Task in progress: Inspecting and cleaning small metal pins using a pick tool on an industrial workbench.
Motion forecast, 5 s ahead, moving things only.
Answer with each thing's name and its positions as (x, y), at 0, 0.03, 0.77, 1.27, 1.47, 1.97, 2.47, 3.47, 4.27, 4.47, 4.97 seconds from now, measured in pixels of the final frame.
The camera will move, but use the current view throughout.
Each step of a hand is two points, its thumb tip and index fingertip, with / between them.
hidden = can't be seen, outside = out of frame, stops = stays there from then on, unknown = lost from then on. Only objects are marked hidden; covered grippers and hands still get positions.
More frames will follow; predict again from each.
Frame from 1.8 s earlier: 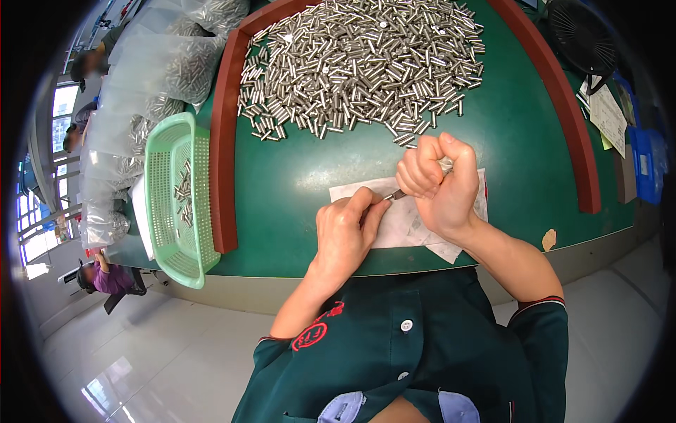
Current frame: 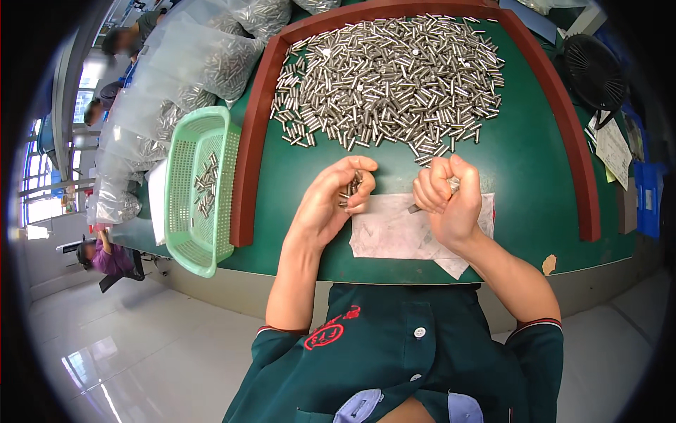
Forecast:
metal pick tool with wrapped handle: (435, 197) (435, 196) (433, 194) hidden hidden hidden (434, 198) (425, 204) (429, 201) (437, 204) (454, 188)
handful of small metal pins: (350, 189) (351, 190) (326, 196) hidden hidden hidden hidden hidden hidden hidden hidden
handful of small metal pins: hidden hidden hidden hidden hidden (360, 167) (391, 211) (395, 210) hidden hidden hidden
left hand: (343, 156)/(369, 169) (346, 159)/(371, 170) (324, 176)/(340, 180) (247, 158)/(238, 146) (347, 155)/(347, 146) (357, 169)/(353, 164) (390, 214)/(386, 213) (389, 215)/(386, 213) (339, 185)/(344, 197) (329, 155)/(328, 146) (346, 152)/(338, 148)

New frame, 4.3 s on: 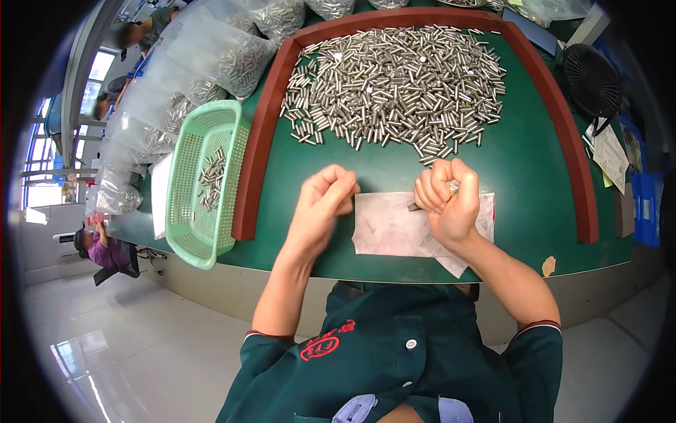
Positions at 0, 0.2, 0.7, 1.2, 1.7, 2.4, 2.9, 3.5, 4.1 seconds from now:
metal pick tool with wrapped handle: (434, 197) (442, 198) (459, 179) (460, 184) (457, 186) (471, 162) (437, 192) (426, 192) (415, 192)
handful of small metal pins: hidden hidden hidden (359, 153) (355, 163) (375, 183) (389, 198) (389, 198) hidden
left hand: (347, 179)/(351, 192) (337, 152)/(337, 143) (353, 150)/(346, 146) (364, 160)/(358, 151) (355, 167)/(356, 161) (358, 163)/(348, 155) (388, 201)/(381, 201) stops
right hand: (449, 159)/(446, 199) (462, 157)/(457, 200) (457, 174)/(456, 183) (447, 193)/(452, 196) (421, 209)/(448, 204) (445, 169)/(465, 170) (463, 149)/(452, 193) unknown

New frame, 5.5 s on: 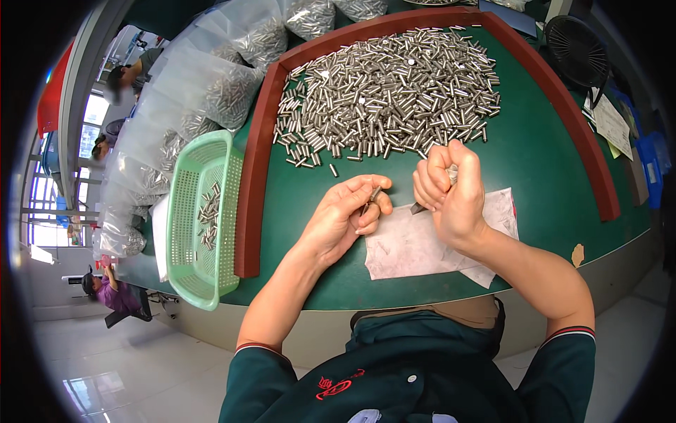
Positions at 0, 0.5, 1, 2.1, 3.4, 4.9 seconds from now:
metal pick tool with wrapped handle: (435, 190) (435, 191) (435, 190) (412, 203) (414, 215) (426, 215)
handful of small metal pins: (369, 203) (305, 167) hidden (336, 187) hidden (245, 329)
left hand: (371, 183)/(387, 184) (316, 171)/(314, 167) (326, 177)/(324, 169) (363, 182)/(361, 178) (346, 176)/(358, 185) (260, 315)/(259, 321)
right hand: (449, 139)/(446, 185) (451, 140)/(448, 186) (451, 139)/(449, 186) (383, 191)/(400, 191) (389, 198)/(387, 191) (396, 193)/(382, 190)

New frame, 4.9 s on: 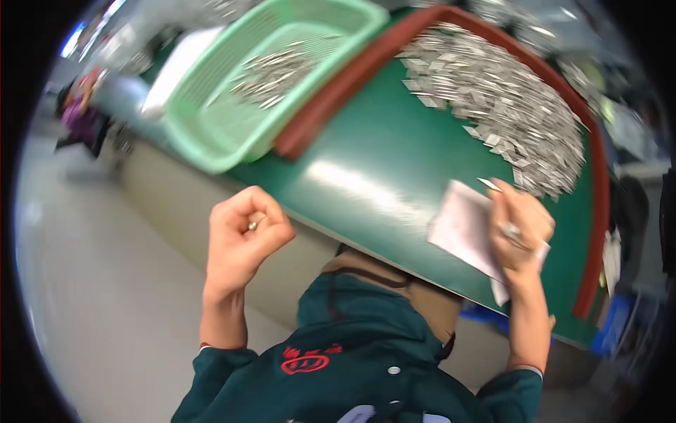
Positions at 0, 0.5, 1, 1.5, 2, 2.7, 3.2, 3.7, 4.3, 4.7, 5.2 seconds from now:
metal pick tool with wrapped handle: (512, 229) (525, 238) (542, 221) (559, 228) (554, 229) stops
handful of small metal pins: (254, 225) (476, 173) (465, 169) (455, 169) (457, 175) hidden hidden (456, 154) (451, 139) (449, 131) hidden
small metal pin: (489, 184) (509, 193) (492, 190) (480, 180) (478, 182) (479, 182) (472, 142) (470, 138) hidden hidden hidden
left hand: (288, 219)/(281, 226) (505, 193)/(500, 189) (486, 192)/(480, 188) (476, 183)/(476, 180) (477, 186)/(475, 178) (475, 180)/(479, 180) (467, 136)/(472, 145) (464, 122)/(474, 140) (465, 134)/(453, 122) (461, 136)/(457, 137) (478, 158)/(481, 159)
right hand: (497, 194)/(496, 185) (508, 199)/(519, 195) (525, 198)/(529, 209) (588, 207)/(564, 233) (581, 204)/(561, 233) (575, 204)/(556, 232) stops

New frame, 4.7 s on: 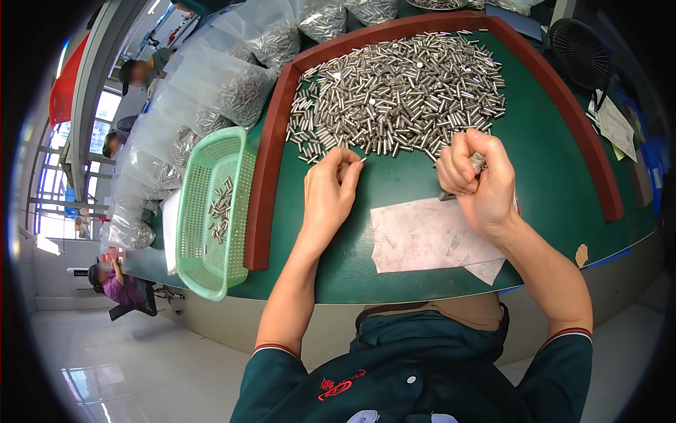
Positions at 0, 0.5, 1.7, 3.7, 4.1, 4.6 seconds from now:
handful of small metal pins: (343, 169) hidden hidden (354, 179) (349, 169) (353, 174)
left hand: (355, 164)/(354, 167) (368, 175)/(375, 171) (315, 156)/(308, 162) (351, 160)/(369, 161) (372, 159)/(363, 160) (357, 149)/(367, 156)

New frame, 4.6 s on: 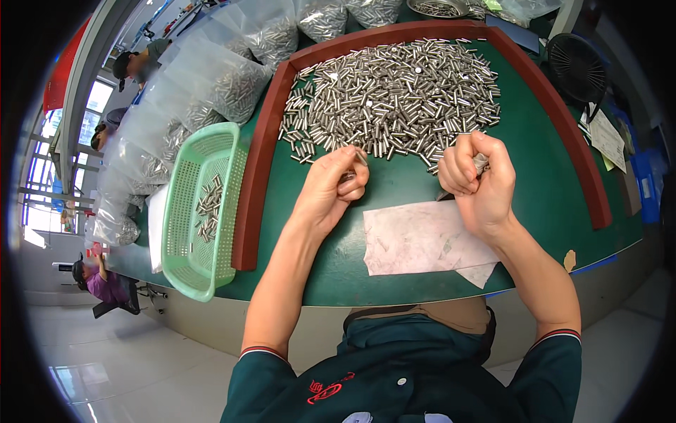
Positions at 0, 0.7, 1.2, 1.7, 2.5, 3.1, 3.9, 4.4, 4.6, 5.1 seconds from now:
handful of small metal pins: (348, 176) (365, 184) (366, 182) (361, 192) (360, 195) (234, 333) hidden hidden hidden hidden
left hand: (353, 150)/(362, 157) (374, 171)/(381, 166) (369, 164)/(381, 169) (389, 182)/(391, 184) (388, 191)/(394, 188) (244, 319)/(246, 315) (231, 327)/(235, 326) (190, 232)/(177, 219) (245, 206)/(234, 192) (311, 166)/(311, 161)

